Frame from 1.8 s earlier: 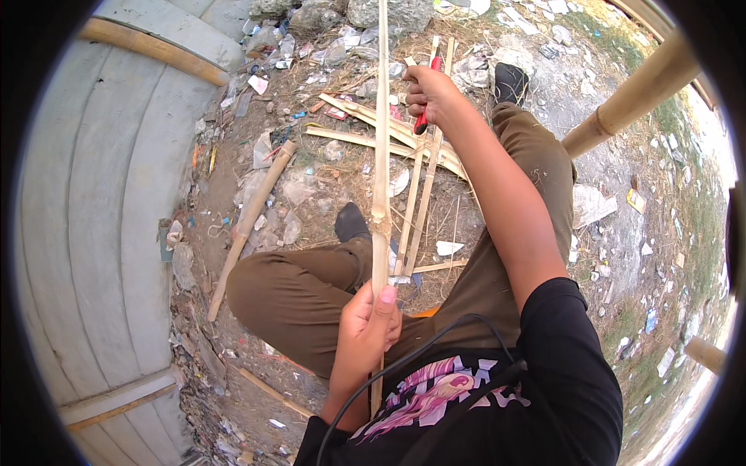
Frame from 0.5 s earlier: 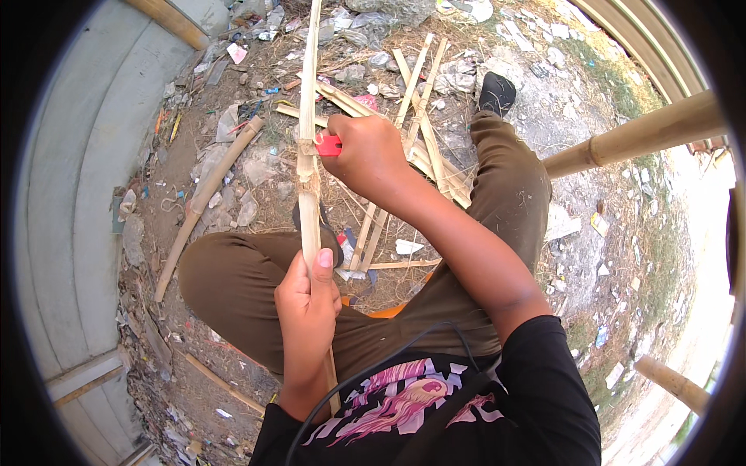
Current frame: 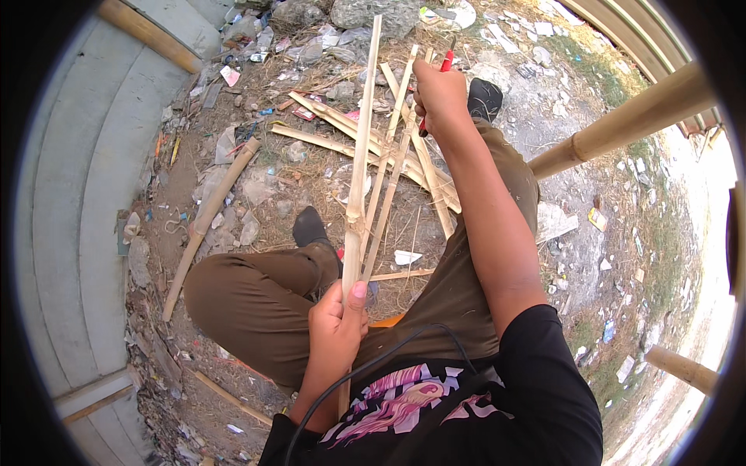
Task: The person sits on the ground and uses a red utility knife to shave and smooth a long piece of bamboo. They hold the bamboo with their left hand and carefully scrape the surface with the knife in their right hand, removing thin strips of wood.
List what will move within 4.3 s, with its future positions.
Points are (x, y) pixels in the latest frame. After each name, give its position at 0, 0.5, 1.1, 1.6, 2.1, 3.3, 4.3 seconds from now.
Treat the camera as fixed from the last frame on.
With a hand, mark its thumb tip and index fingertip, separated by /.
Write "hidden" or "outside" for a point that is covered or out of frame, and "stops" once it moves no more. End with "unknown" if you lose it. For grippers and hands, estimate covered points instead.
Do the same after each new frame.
long bamboo strip: (356, 217) (292, 224) (353, 234) (301, 218) (285, 221) (342, 225) (336, 222)
red utility knife: (438, 84) (312, 207) (364, 95) (332, 165) (310, 207) (402, 101) (412, 85)
left hand: (360, 283)/(370, 295) (293, 273)/(315, 306) (351, 288)/(361, 318) (304, 277)/(324, 304) (296, 273)/(313, 295) (345, 292)/(354, 313) (345, 282)/(349, 297)
right hand: (410, 69)/(414, 82) (304, 208)/(315, 198) (360, 104)/(371, 112) (317, 170)/(332, 171) (312, 212)/(321, 205) (382, 88)/(391, 95) (364, 65)/(368, 81)

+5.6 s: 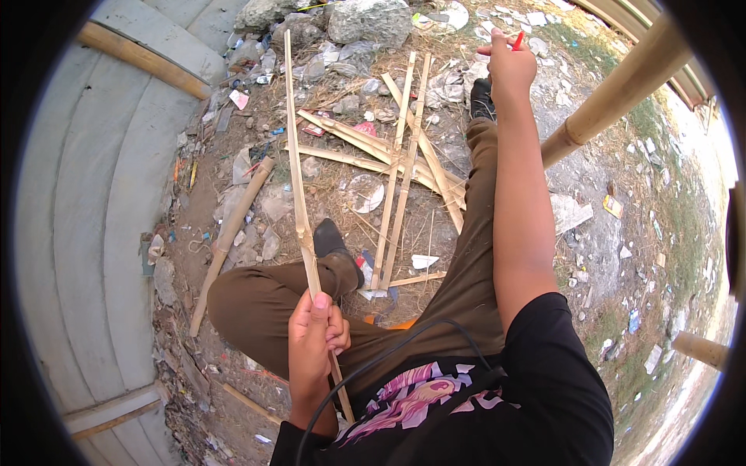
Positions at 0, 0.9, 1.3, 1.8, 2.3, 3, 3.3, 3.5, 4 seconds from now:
long bamboo strip: (304, 235) (292, 218) (303, 215) (344, 207) (362, 215) (362, 232) (312, 198) (319, 197) (326, 202)
red utility knife: (515, 49) (317, 204) (321, 184) (364, 119) (382, 96) (444, 87) (359, 139) (345, 183) (349, 161)
left hand: (319, 293)/(332, 313) (311, 266)/(320, 284) (320, 268)/(330, 286) (358, 269)/(367, 285) (370, 273)/(380, 282) (375, 294)/(385, 308) (329, 261)/(344, 269) (329, 252)/(344, 264) (339, 263)/(352, 275)
right hand: (493, 36)/(491, 46) (322, 207)/(329, 204) (324, 186)/(329, 180) (366, 123)/(371, 120) (379, 102)/(386, 104) (424, 71)/(431, 77) (337, 143)/(359, 153) (330, 188)/(342, 187) (344, 171)/(349, 160)

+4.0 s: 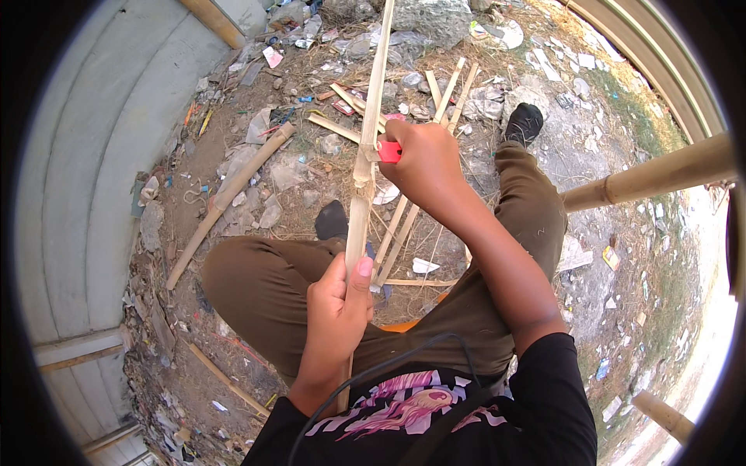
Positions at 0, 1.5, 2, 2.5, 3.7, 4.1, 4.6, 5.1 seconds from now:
long bamboo strip: (362, 189) (387, 200) (368, 196) (352, 195) (341, 200) (366, 197) (353, 198) (336, 196)
red utility knife: (392, 151) (492, 81) (420, 119) (368, 172) (358, 198) (389, 142) (367, 183) (368, 188)
left hand: (364, 257)/(371, 272) (383, 267)/(390, 279) (363, 260)/(366, 288) (342, 254)/(357, 289) (336, 255)/(349, 288) (358, 254)/(369, 287) (353, 255)/(360, 281) (337, 261)/(346, 288)
right hand: (383, 160)/(392, 150) (467, 70)/(459, 72) (400, 121)/(422, 128) (362, 176)/(371, 171) (357, 189)/(367, 188) (392, 152)/(401, 150) (369, 185)/(377, 178) (365, 187)/(374, 182)

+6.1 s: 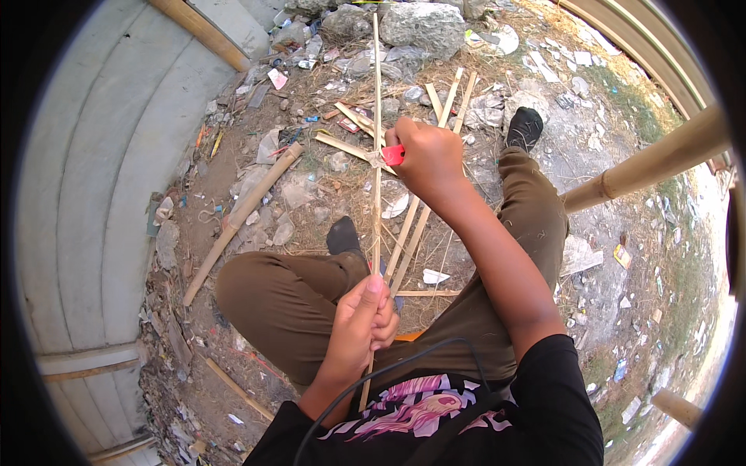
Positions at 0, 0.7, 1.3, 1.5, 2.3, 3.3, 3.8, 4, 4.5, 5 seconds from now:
long bamboo strip: (377, 212) (352, 219) (379, 223) (371, 220) (377, 226) (346, 220) (395, 226) (415, 241) (382, 235) (361, 212)
red utility knife: (395, 155) (370, 206) (397, 155) (391, 174) (394, 157) (365, 209) (430, 104) (461, 80) (490, 106) (388, 205)
left hand: (379, 282)/(385, 310) (339, 273)/(353, 307) (362, 276)/(376, 308) (356, 279)/(370, 310) (367, 282)/(379, 312) (347, 279)/(359, 308) (386, 294)/(391, 322) (400, 305)/(402, 330) (379, 304)/(390, 317) (354, 274)/(367, 295)
right hand: (397, 127)/(411, 139) (362, 204)/(374, 200) (391, 166)/(403, 166) (387, 176)/(399, 175) (397, 163)/(406, 156) (363, 210)/(371, 205) (423, 107)/(427, 118) (445, 85)/(450, 97) (472, 84)/(481, 91) (373, 206)/(381, 206)

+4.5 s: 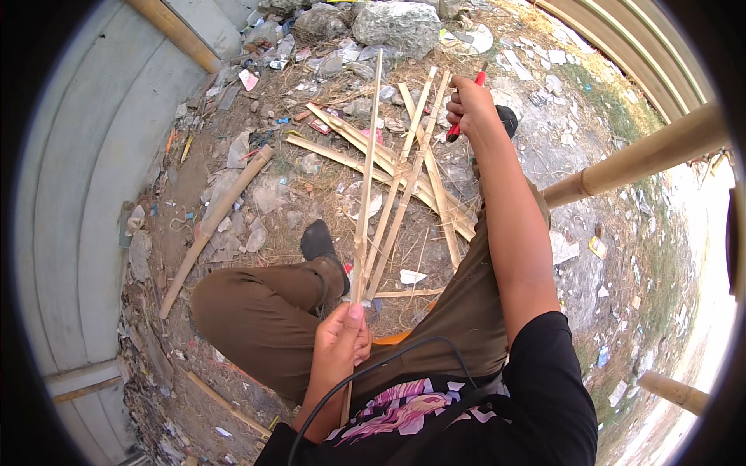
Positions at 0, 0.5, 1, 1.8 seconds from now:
long bamboo strip: (361, 239) (342, 217) (338, 218) (354, 221)
red utility knife: (467, 105) (368, 207) (362, 190) (399, 147)
left hand: (363, 310)/(374, 322) (337, 282)/(351, 302) (335, 280)/(348, 307) (339, 287)/(352, 264)
right hand: (449, 83)/(459, 90) (351, 209)/(360, 209) (353, 192)/(362, 186) (392, 145)/(404, 155)

